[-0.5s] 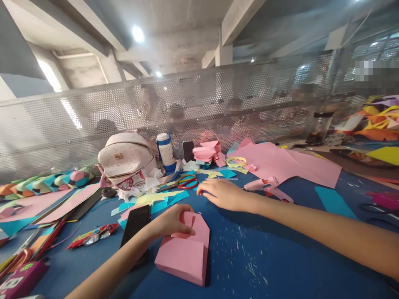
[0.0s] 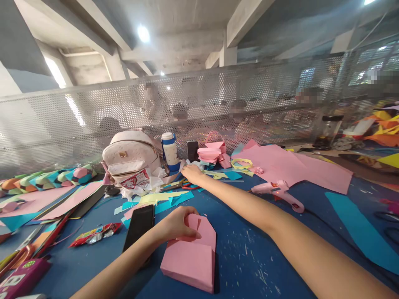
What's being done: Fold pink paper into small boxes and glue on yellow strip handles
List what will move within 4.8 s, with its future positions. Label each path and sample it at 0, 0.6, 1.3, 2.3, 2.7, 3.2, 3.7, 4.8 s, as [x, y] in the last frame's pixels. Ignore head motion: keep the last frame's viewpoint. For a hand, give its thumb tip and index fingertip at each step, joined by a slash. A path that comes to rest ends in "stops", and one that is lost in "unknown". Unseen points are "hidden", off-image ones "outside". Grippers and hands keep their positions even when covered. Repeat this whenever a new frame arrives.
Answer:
pink folded paper box: [191, 253] [190, 255] [193, 249] [204, 220] stops
left hand: [200, 238]/[198, 223] [199, 237]/[199, 218] [202, 220]/[204, 200] [213, 242]/[216, 240] [210, 241]/[216, 238] [210, 240]/[218, 237] stops
right hand: [182, 179]/[181, 173] [201, 200]/[195, 205] [205, 217]/[208, 215] [229, 214]/[224, 220] [228, 218]/[224, 220] [233, 216]/[226, 221] [229, 224]/[226, 229] [231, 218]/[224, 225]

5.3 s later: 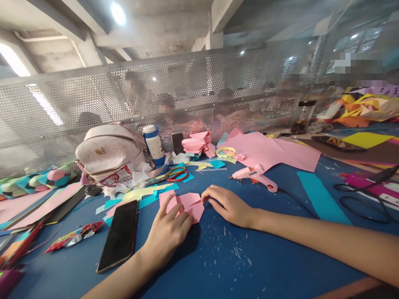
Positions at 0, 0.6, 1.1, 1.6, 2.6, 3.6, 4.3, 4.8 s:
left hand: [190, 216]/[192, 218] [183, 210]/[188, 211] [179, 214]/[186, 217] [176, 213]/[180, 216] [179, 213]/[178, 220] [180, 216]/[181, 223] [180, 218]/[181, 226] [181, 218]/[181, 226]
right hand: [210, 199]/[203, 203] [207, 204]/[200, 198] [210, 205]/[209, 205] [201, 203]/[202, 204] [197, 204]/[198, 205] [193, 211]/[196, 211] [191, 219]/[193, 218] [192, 218]/[194, 218]

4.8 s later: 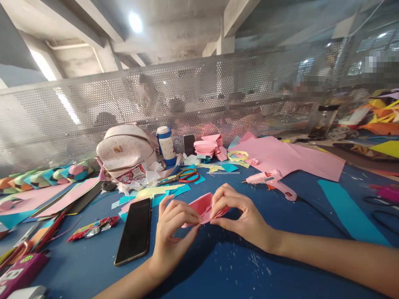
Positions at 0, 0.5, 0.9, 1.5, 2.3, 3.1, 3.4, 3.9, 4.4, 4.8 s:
right hand: [211, 220]/[213, 221] [211, 219]/[214, 218] [213, 218]/[214, 214] [218, 209]/[220, 212] [214, 218]/[216, 219] [214, 223]/[217, 224] stops

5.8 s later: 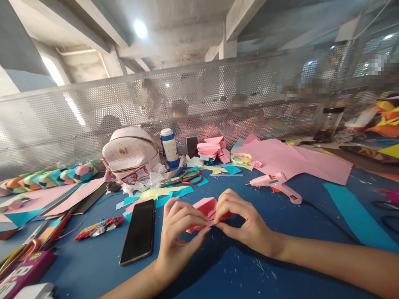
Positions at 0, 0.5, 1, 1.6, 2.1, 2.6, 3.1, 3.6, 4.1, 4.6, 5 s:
left hand: [208, 224]/[210, 228] [205, 222]/[207, 228] [204, 221]/[205, 229] [204, 220]/[206, 227] [200, 222]/[206, 226] [187, 200]/[184, 209] [209, 226]/[206, 226] [203, 221]/[204, 230] [203, 223]/[205, 231] [208, 228]/[209, 237] [209, 230]/[211, 239]
right hand: [215, 222]/[218, 224] [217, 219]/[219, 221] [218, 216]/[220, 219] [218, 217]/[219, 218] [218, 217]/[219, 220] [219, 209]/[221, 213] [217, 215]/[219, 217] [220, 217]/[222, 219] [221, 220]/[222, 220] [229, 246]/[218, 221] [215, 239]/[218, 237]

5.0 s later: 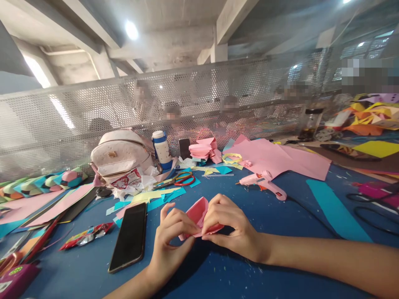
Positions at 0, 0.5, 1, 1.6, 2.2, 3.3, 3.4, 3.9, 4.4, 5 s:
pink folded paper box: [198, 218] [198, 217] [198, 216] [198, 216] [198, 215] [198, 215] [198, 215] [196, 212] [192, 212] [223, 246]
left hand: [197, 230]/[199, 238] [198, 230]/[200, 238] [196, 228]/[198, 236] [196, 229]/[199, 236] [195, 228]/[198, 236] [197, 229]/[198, 237] [197, 229]/[199, 237] [192, 220]/[191, 228] [181, 209]/[182, 207] [200, 226]/[201, 205]
right hand: [202, 238]/[205, 235] [203, 234]/[205, 235] [206, 231]/[207, 230] [207, 231]/[208, 231] [205, 232]/[207, 229] [208, 231]/[207, 231] [208, 231]/[207, 230] [209, 214]/[207, 213] [203, 208]/[200, 207] [203, 214]/[196, 221]

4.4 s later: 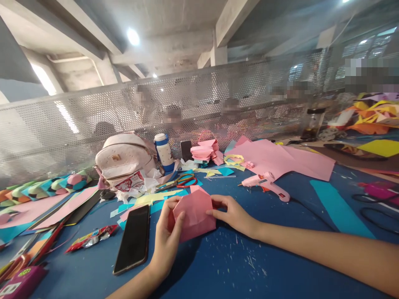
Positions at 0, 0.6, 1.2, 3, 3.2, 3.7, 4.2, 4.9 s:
pink folded paper box: [195, 214] [226, 247] [209, 252] [197, 221] [198, 225] [197, 227] stops
pink hot glue gun: [265, 182] [265, 182] [265, 182] [257, 167] [228, 182] [212, 185] [201, 188] [204, 185]
left hand: [184, 211]/[185, 209] [203, 228]/[204, 207] [192, 213]/[194, 229] [183, 208]/[188, 206] [184, 210]/[190, 206] stops
right hand: [205, 210]/[202, 209] [205, 216]/[199, 223] [199, 195]/[203, 206] [251, 181]/[260, 190] [231, 196]/[242, 202] [214, 198]/[219, 196] [204, 199]/[214, 196] [205, 197]/[214, 192]

